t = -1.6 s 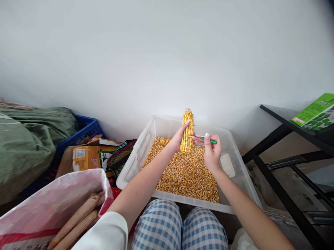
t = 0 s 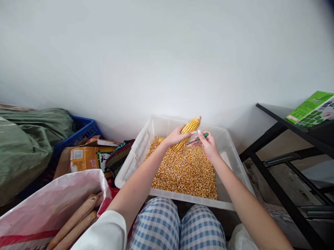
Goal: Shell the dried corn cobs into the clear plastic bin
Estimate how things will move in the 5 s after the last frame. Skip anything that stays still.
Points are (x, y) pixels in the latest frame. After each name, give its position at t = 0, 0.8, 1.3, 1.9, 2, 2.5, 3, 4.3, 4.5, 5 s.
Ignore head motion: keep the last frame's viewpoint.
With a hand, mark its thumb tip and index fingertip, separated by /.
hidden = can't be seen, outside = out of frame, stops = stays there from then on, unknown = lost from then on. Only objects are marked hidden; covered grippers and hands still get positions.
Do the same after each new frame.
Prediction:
green-handled screwdriver: (198, 139) (196, 140) (204, 136) (203, 136) (203, 136) (200, 140) (202, 136) (205, 134) (205, 134) (203, 136)
right hand: (200, 134)/(200, 137) (198, 135)/(197, 138) (206, 132)/(205, 135) (205, 133)/(204, 135) (205, 133)/(204, 135) (198, 140)/(198, 141) (204, 132)/(204, 135) (208, 130)/(207, 133) (208, 131)/(206, 133) (204, 133)/(204, 135)

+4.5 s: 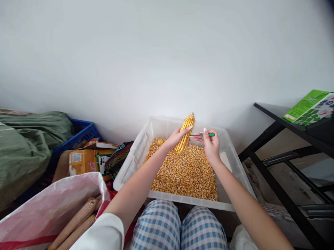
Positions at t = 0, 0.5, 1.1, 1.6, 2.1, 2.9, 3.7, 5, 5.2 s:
left hand: (190, 128)/(191, 131) (191, 130)/(192, 131) (193, 132)/(193, 131) (195, 136)/(195, 132) (191, 130)/(192, 133) (191, 129)/(193, 133) (193, 132)/(194, 132) (191, 128)/(193, 135) (191, 128)/(194, 136)

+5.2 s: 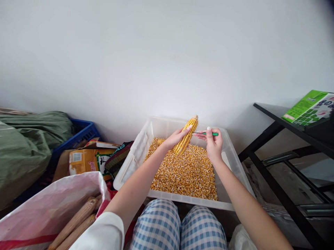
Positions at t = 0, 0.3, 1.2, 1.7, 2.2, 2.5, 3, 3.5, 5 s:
left hand: (191, 128)/(193, 135) (190, 128)/(193, 135) (191, 130)/(193, 132) (192, 130)/(194, 132) (195, 135)/(197, 136) (196, 136)/(199, 136) (193, 132)/(196, 134) (193, 133)/(195, 134) (191, 130)/(194, 133)
right hand: (209, 131)/(208, 132) (209, 131)/(208, 132) (204, 135)/(204, 137) (205, 135)/(205, 136) (209, 129)/(208, 133) (208, 129)/(208, 132) (207, 129)/(207, 133) (205, 130)/(206, 134) (207, 134)/(206, 134)

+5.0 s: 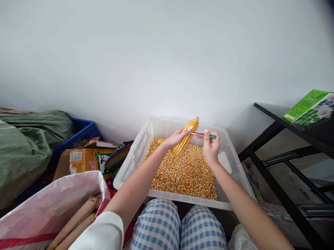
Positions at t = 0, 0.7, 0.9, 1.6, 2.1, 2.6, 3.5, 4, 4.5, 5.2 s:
green-handled screwdriver: (204, 135) (202, 136) (208, 132) (202, 135) (210, 131) (208, 132) (203, 138) (203, 139) (210, 132) (208, 134)
right hand: (207, 133)/(207, 134) (205, 130)/(205, 133) (211, 128)/(209, 131) (204, 131)/(204, 134) (215, 128)/(213, 130) (212, 129)/(210, 131) (202, 138)/(201, 138) (203, 137)/(203, 138) (215, 127)/(212, 132) (211, 130)/(209, 132)

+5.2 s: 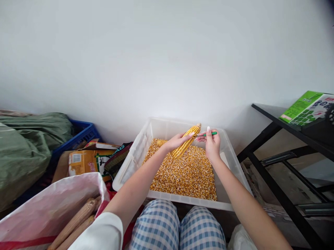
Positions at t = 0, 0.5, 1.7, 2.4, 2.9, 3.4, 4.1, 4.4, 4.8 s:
left hand: (193, 135)/(196, 138) (191, 133)/(194, 137) (193, 136)/(195, 137) (191, 130)/(197, 142) (193, 130)/(198, 142) (192, 130)/(197, 141) (195, 131)/(198, 145) (195, 131)/(198, 144) (194, 135)/(196, 139)
right hand: (209, 130)/(207, 133) (213, 129)/(210, 132) (202, 137)/(202, 138) (212, 130)/(207, 132) (210, 132)/(204, 136) (208, 135)/(202, 138) (209, 135)/(202, 140) (209, 133)/(203, 140) (205, 131)/(201, 139)

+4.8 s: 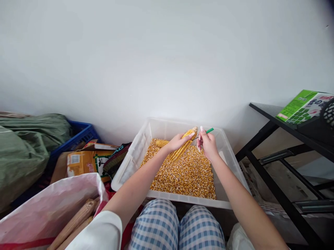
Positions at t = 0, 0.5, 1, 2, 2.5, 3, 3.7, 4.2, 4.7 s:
right hand: (203, 130)/(199, 138) (203, 131)/(198, 138) (201, 131)/(198, 139) (205, 133)/(198, 137) (205, 131)/(201, 138) (205, 130)/(200, 137) (200, 132)/(197, 140) (210, 129)/(203, 135) (209, 130)/(202, 135)

